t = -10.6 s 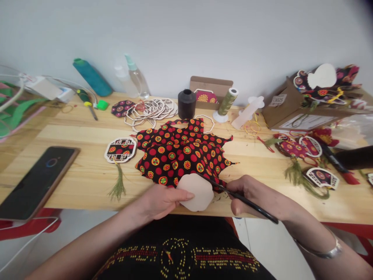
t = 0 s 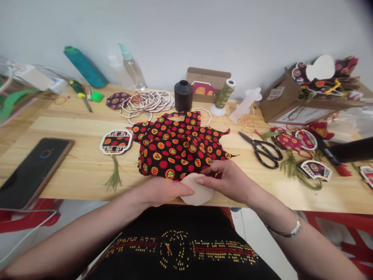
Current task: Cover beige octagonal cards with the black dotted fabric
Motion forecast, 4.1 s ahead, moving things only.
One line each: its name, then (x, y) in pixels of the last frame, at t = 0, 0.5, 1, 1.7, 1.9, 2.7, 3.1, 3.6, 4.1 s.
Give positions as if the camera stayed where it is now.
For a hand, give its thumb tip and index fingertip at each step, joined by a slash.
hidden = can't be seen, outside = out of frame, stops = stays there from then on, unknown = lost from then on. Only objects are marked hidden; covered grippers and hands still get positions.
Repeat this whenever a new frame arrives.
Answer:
beige octagonal card backed with fabric: (196, 189) (195, 188) (194, 183) (199, 171) (197, 171) (189, 174) (190, 173) (188, 176) (194, 177)
large black dotted fabric: (182, 146) (182, 146) (182, 146) (182, 146) (182, 146) (182, 146) (182, 146) (181, 141) (193, 136)
right hand: (196, 180)/(197, 181) (197, 179)/(200, 184) (198, 173)/(201, 174) (206, 161)/(210, 165) (205, 162)/(208, 166) (197, 165)/(200, 169) (199, 163)/(198, 168) (198, 147)/(190, 137) (221, 140)/(207, 128)

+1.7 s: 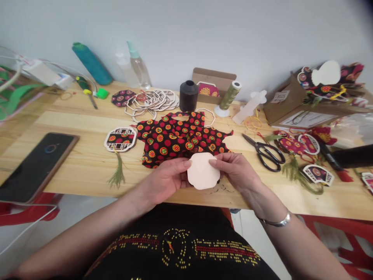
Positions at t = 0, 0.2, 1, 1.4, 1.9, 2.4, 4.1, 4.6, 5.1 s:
beige octagonal card backed with fabric: (203, 171) (201, 171) (193, 174) (194, 173) (192, 175) (198, 176) (187, 172) stops
black scissors: (265, 152) (265, 152) (265, 152) (265, 152) (265, 152) (265, 152) hidden (265, 168) (244, 173)
large black dotted fabric: (185, 139) (185, 139) (185, 139) (185, 139) (185, 141) (196, 137) (206, 143) stops
left hand: (192, 161)/(197, 162) (200, 173)/(202, 160) (202, 177)/(204, 164) (203, 175)/(204, 164) (201, 178)/(203, 166) (206, 180)/(209, 166) (194, 176)/(195, 163) stops
right hand: (210, 161)/(213, 165) (209, 162)/(212, 167) (202, 165)/(204, 169) (203, 163)/(202, 168) (201, 148)/(193, 137) (225, 141)/(212, 128) unknown

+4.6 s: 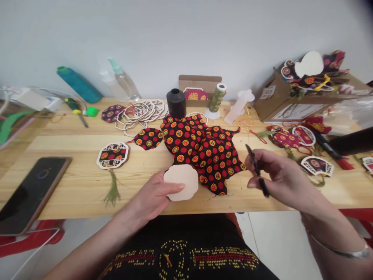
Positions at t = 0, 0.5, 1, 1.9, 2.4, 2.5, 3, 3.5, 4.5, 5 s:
beige octagonal card backed with fabric: (181, 182) (180, 183) (180, 183) (181, 183) (182, 184) (182, 184) (182, 185) (183, 187) (184, 189) (179, 183)
black scissors: (256, 170) (236, 178) (227, 176) (223, 174) (220, 174) (220, 173) (219, 175) (216, 175) (215, 177) (254, 158)
left hand: (188, 186)/(189, 171) (187, 185)/(190, 172) (187, 187)/(192, 174) (187, 188)/(192, 178) (188, 189)/(193, 177) (187, 189)/(193, 176) (187, 190)/(192, 177) (187, 193)/(192, 179) (187, 196)/(194, 183) (185, 188)/(189, 172)
right hand: (243, 177)/(254, 172) (221, 188)/(238, 192) (211, 187)/(230, 190) (208, 186)/(226, 188) (212, 188)/(223, 187) (212, 187)/(222, 188) (209, 191)/(223, 184) (207, 189)/(220, 187) (206, 191)/(222, 185) (249, 160)/(261, 165)

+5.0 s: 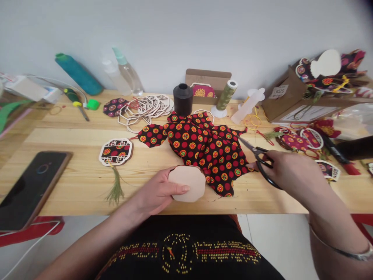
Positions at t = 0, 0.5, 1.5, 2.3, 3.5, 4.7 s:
beige octagonal card backed with fabric: (186, 184) (187, 182) (196, 189) (198, 197) (207, 171) (204, 174)
black scissors: (262, 159) (276, 162) (279, 164) stops
left hand: (193, 189)/(197, 172) (191, 185)/(194, 168) (201, 195)/(211, 181) (204, 205)/(212, 174) (187, 160)/(202, 168) (196, 170)/(202, 173)
right hand: (256, 162)/(269, 168) (280, 161)/(283, 167) (204, 199)/(199, 187) (201, 193)/(197, 195) (211, 168)/(206, 165) (208, 169)/(205, 167)

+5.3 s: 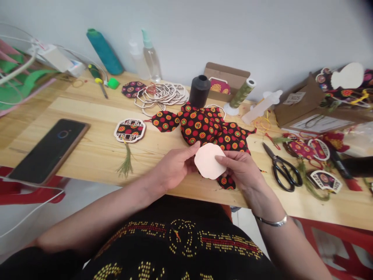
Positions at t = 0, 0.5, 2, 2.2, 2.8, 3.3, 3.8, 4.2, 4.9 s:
beige octagonal card backed with fabric: (210, 161) (207, 165) (205, 164) (201, 161) (200, 160) (204, 163) (205, 167) stops
black scissors: (282, 167) (282, 167) (282, 167) (278, 163) (277, 164) (275, 183) (239, 189) (237, 188) (250, 186)
left hand: (202, 143)/(209, 150) (216, 170)/(215, 157) (214, 168)/(214, 155) (208, 164)/(209, 151) (205, 162)/(207, 152) (209, 166)/(212, 155) (209, 172)/(214, 159) stops
right hand: (216, 157)/(212, 156) (213, 160)/(209, 159) (238, 156)/(231, 152) (281, 163)/(280, 158) (286, 172)/(283, 166) (262, 185)/(264, 178) (228, 193)/(242, 190) (226, 193)/(242, 194) (234, 190)/(247, 190)

